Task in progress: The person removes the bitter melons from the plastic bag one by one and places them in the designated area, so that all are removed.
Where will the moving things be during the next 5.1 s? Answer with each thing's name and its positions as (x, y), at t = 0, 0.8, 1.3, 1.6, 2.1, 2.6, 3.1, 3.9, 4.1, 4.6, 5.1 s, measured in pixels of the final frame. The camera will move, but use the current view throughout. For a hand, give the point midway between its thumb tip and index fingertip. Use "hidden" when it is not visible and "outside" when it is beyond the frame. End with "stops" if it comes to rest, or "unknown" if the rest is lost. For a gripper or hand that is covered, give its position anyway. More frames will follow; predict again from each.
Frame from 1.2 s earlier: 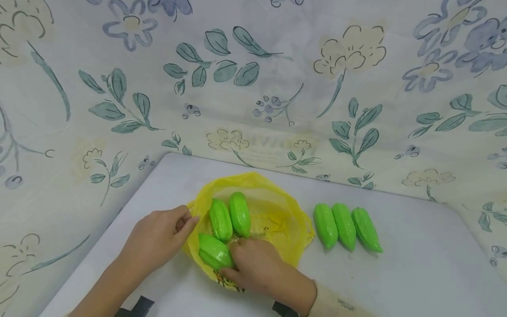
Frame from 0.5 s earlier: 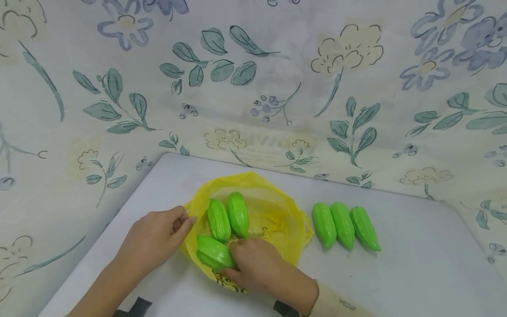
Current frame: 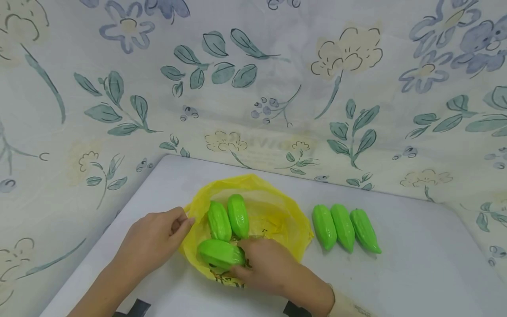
green bitter melon: (220, 254) (239, 246) (259, 242) (282, 240) (323, 234) (353, 241) (346, 273) (339, 282) (338, 283) (336, 281) (335, 278)
right hand: (222, 264) (239, 248) (260, 245) (284, 244) (324, 242) (349, 252) (339, 285) (330, 303) (327, 301) (324, 297) (324, 290)

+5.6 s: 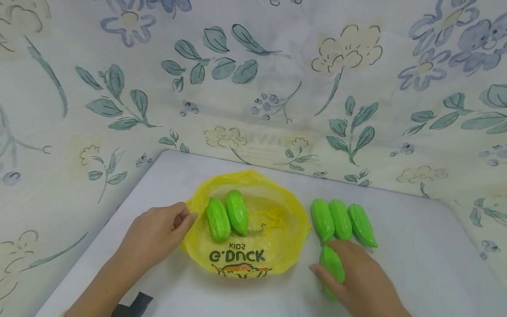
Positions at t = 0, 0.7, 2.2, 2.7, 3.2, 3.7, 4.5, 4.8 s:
green bitter melon: (237, 212) (237, 212) (236, 210) (237, 212) (240, 211) (248, 211) (266, 217) (276, 220)
right hand: (303, 253) (232, 227) (234, 221) (237, 223) (240, 221) (247, 222) (263, 227) (273, 230)

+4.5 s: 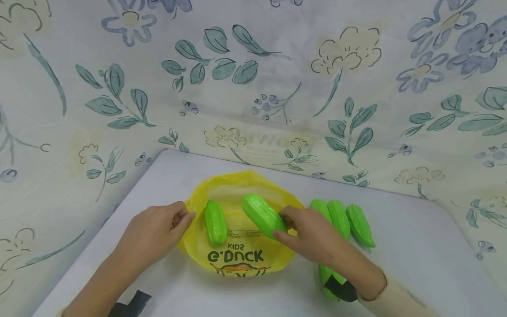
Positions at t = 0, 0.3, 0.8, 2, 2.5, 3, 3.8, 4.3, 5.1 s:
green bitter melon: (265, 217) (275, 219) (311, 230) (360, 265) (357, 271) (355, 270) (353, 267) (352, 267) (349, 258)
right hand: (262, 226) (272, 230) (306, 243) (350, 279) (347, 280) (346, 280) (343, 273) (342, 269) (328, 251)

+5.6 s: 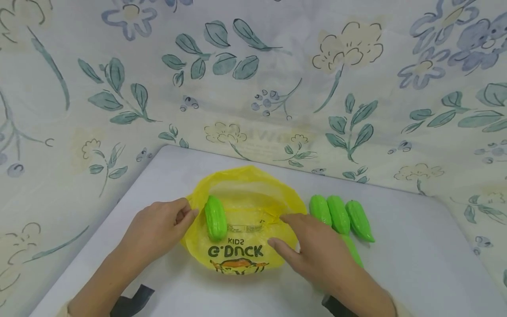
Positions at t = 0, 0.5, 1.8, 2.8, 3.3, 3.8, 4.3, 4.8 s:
green bitter melon: (215, 218) (215, 218) (215, 215) (226, 219) (240, 214) (264, 218) (294, 224) (331, 237)
right hand: (262, 229) (213, 222) (207, 226) (223, 228) (238, 224) (259, 227) (287, 229) (322, 244)

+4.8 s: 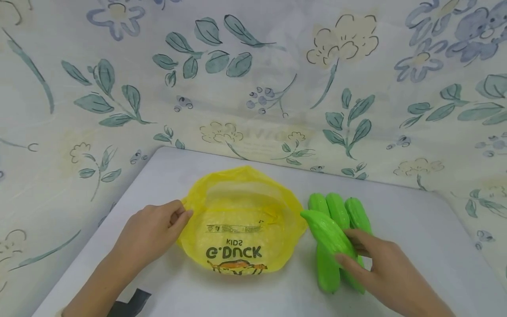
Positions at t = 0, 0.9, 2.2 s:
green bitter melon: (330, 236) (379, 260) (371, 261)
right hand: (321, 243) (367, 266) (360, 267)

